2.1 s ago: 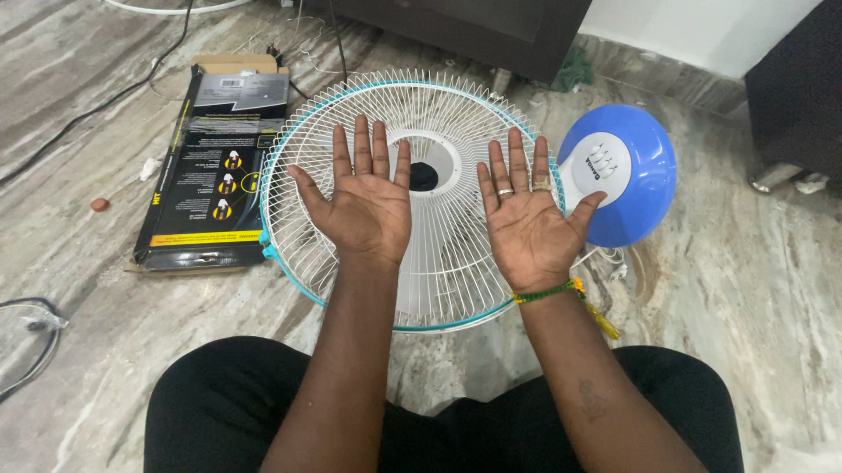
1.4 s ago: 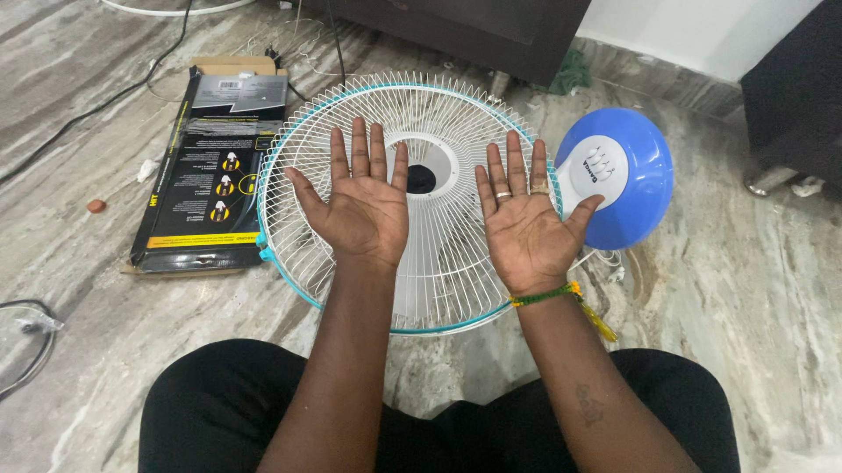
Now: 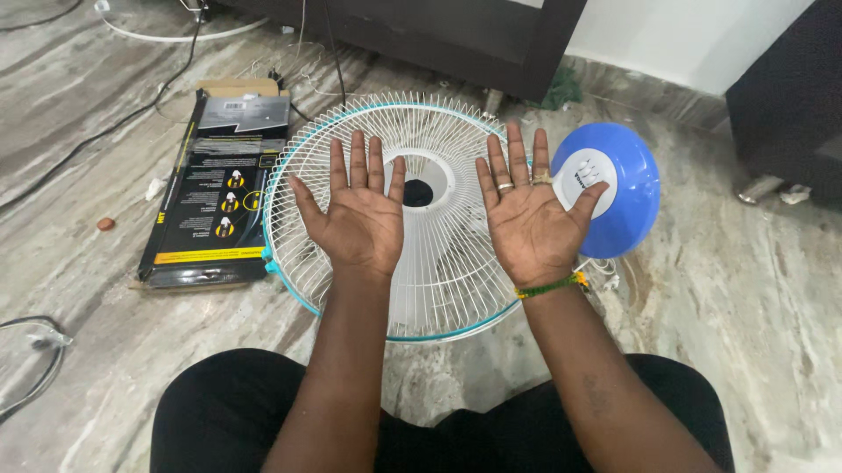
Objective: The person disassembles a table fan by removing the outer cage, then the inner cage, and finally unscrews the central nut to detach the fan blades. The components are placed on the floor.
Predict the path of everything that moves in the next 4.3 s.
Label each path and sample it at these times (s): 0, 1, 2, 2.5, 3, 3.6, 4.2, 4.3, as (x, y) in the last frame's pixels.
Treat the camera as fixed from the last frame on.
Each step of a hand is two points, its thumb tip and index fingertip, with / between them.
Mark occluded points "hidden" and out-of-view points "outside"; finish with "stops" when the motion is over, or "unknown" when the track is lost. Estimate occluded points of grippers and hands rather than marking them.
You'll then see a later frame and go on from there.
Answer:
left hand: (288, 182)/(339, 138) (292, 163)/(281, 150) (261, 237)/(276, 244) (264, 249)/(274, 252) (261, 259)/(272, 248) (258, 254)/(269, 251) (263, 292)/(258, 277) (265, 291)/(262, 283)
right hand: (613, 179)/(536, 128) (523, 173)/(521, 154) (531, 186)/(535, 166) (327, 261)/(320, 215) (260, 278)/(257, 271) (258, 267)/(259, 267) (261, 264)/(264, 262) (260, 263)/(263, 258)

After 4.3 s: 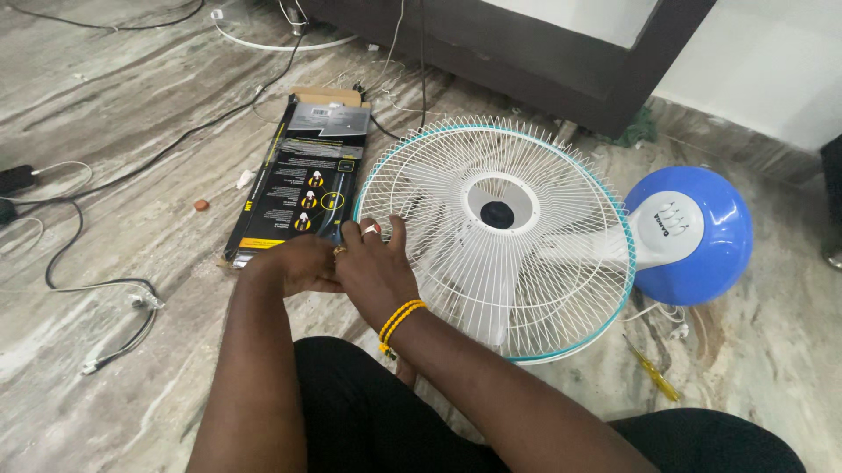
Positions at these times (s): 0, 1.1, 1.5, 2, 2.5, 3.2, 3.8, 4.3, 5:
table fan with blue base: (547, 239) (547, 239) (533, 243) (522, 235) (516, 220) (507, 230) (522, 223) stops
teal plastic rim ring: (493, 242) (507, 244) (507, 244) (507, 244) (507, 244) (507, 244) (507, 244) (513, 259) (511, 258)
left hand: (337, 290)/(335, 281) (341, 187)/(343, 203) (356, 155)/(395, 182) (372, 190)/(394, 200) (372, 217)/(393, 221) (393, 273)/(414, 274) (400, 281)/(418, 273) (391, 286)/(416, 271) (389, 294)/(396, 278)
right hand: (348, 264)/(350, 259) (714, 244)/(702, 240) (629, 250)/(600, 247) (611, 241)/(592, 245) (607, 201)/(591, 209) (593, 175)/(578, 184) (718, 241)/(705, 237) (517, 374)/(487, 380) (523, 374)/(508, 379)

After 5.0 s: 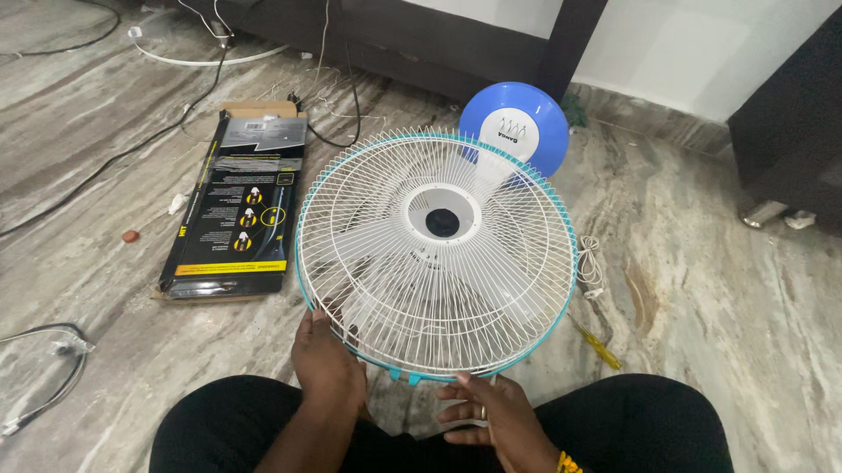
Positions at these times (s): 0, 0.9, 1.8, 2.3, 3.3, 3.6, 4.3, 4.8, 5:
teal plastic rim ring: (437, 258) (439, 258) (437, 254) (438, 257) (436, 258) (428, 247) (444, 224) (504, 171) (539, 168)
left hand: (320, 311)/(328, 294) (303, 296)/(323, 285) (286, 245)/(301, 245) (317, 242)/(295, 246) (305, 249)/(297, 234) (285, 254)/(280, 231) (277, 214)/(277, 190) (353, 154)/(356, 133) (396, 149)/(394, 128)
right hand: (462, 370)/(453, 377) (602, 263)/(586, 262) (572, 215)/(571, 211) (574, 213)/(576, 208) (566, 207)/(569, 195) (572, 201)/(574, 186) (616, 176)/(604, 160) (662, 195)/(651, 160) (703, 184)/(691, 161)

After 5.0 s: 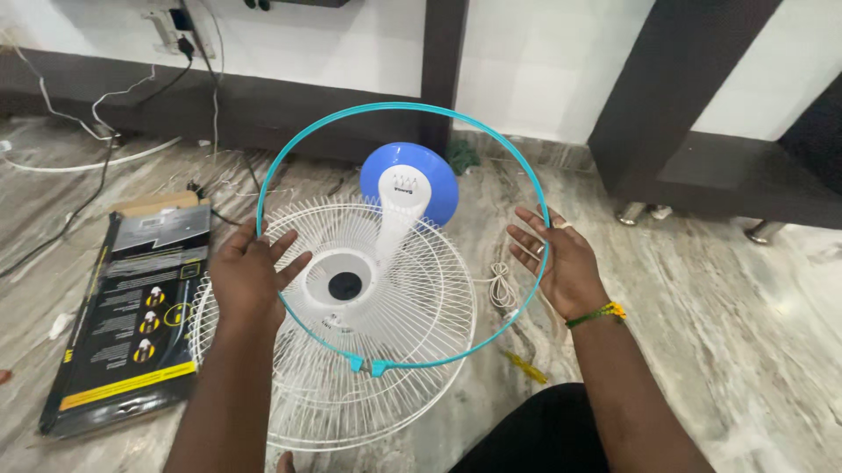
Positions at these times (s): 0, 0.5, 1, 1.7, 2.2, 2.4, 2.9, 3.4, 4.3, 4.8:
teal plastic rim ring: (403, 235) (525, 221) (585, 243) (581, 275) (560, 282) (556, 278) (554, 286) stops
left hand: (265, 239)/(264, 219) (409, 210)/(397, 189) (497, 246)/(477, 224) (531, 307)/(516, 290) (501, 303)/(479, 290) (504, 306)/(481, 298) (513, 309)/(485, 302) (519, 313)/(485, 306) (551, 251)/(510, 225) (450, 197)/(411, 167)
right hand: (542, 226)/(533, 207) (668, 226)/(650, 218) (697, 244)/(691, 226) (667, 270)/(663, 258) (646, 289)/(646, 278) (640, 287)/(642, 273) (638, 302)/(639, 279) (641, 306)/(641, 281) (560, 229)/(558, 211) (474, 190)/(466, 167)

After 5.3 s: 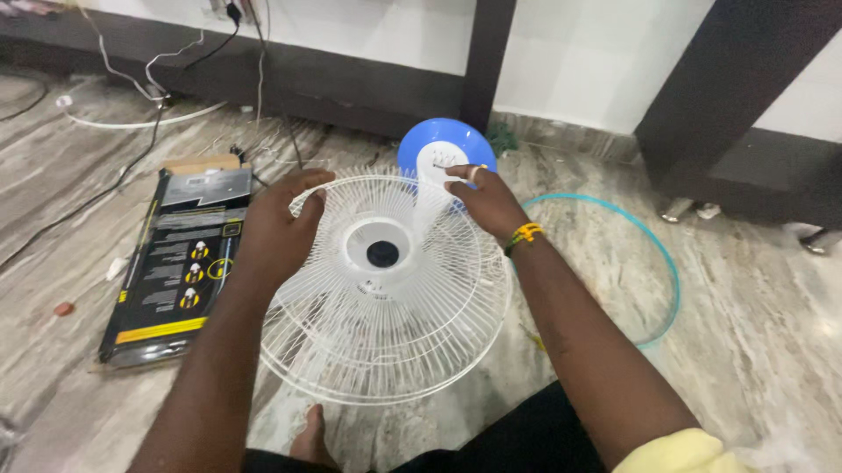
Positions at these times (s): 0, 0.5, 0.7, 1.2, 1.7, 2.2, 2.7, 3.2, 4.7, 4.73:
white wire front fan cage: (382, 272) (382, 272) (385, 278) (384, 277) (380, 271) (374, 268) (371, 261) (394, 237) (593, 203) (599, 204)
left hand: (321, 195)/(329, 178) (282, 246)/(225, 237) (283, 254)/(242, 264) (282, 254)/(266, 251) (277, 252)/(240, 255) (256, 249)/(238, 247) (240, 241)/(247, 241) (266, 209)/(262, 208) (493, 151)/(463, 148) (499, 153)/(466, 150)
right hand: (449, 186)/(446, 176) (467, 243)/(497, 224) (470, 241)/(503, 227) (477, 240)/(493, 230) (486, 233)/(501, 224) (477, 224)/(493, 215) (479, 216)/(475, 212) (516, 196)/(530, 186) (741, 182)/(728, 177) (745, 186)/(737, 181)

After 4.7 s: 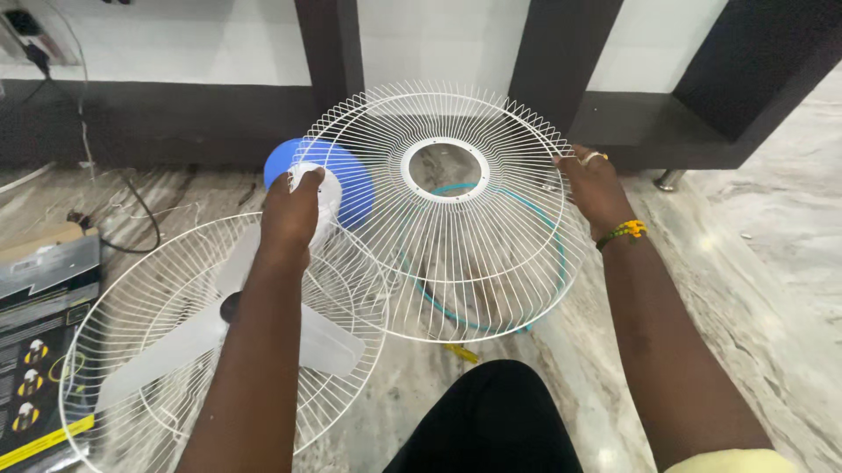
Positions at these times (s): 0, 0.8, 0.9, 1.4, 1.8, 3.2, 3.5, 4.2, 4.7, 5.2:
white wire front fan cage: (439, 201) (519, 220) (527, 219) (521, 241) (509, 257) (511, 259) (516, 265) stops
left hand: (318, 171)/(293, 172) (431, 192)/(408, 184) (438, 193)/(409, 185) (443, 231)/(417, 226) (437, 249)/(413, 245) (447, 269)/(421, 257) (450, 279)/(424, 265) (435, 355)/(420, 336) (438, 349)/(417, 319) (447, 357)/(453, 331)
right hand: (557, 158)/(555, 153) (617, 199)/(618, 189) (623, 200)/(628, 192) (604, 217)/(611, 209) (576, 236)/(590, 240) (559, 242)/(568, 222) (506, 254)/(502, 238) (452, 358)/(452, 336) (452, 344)/(451, 324) (442, 316)/(442, 300)

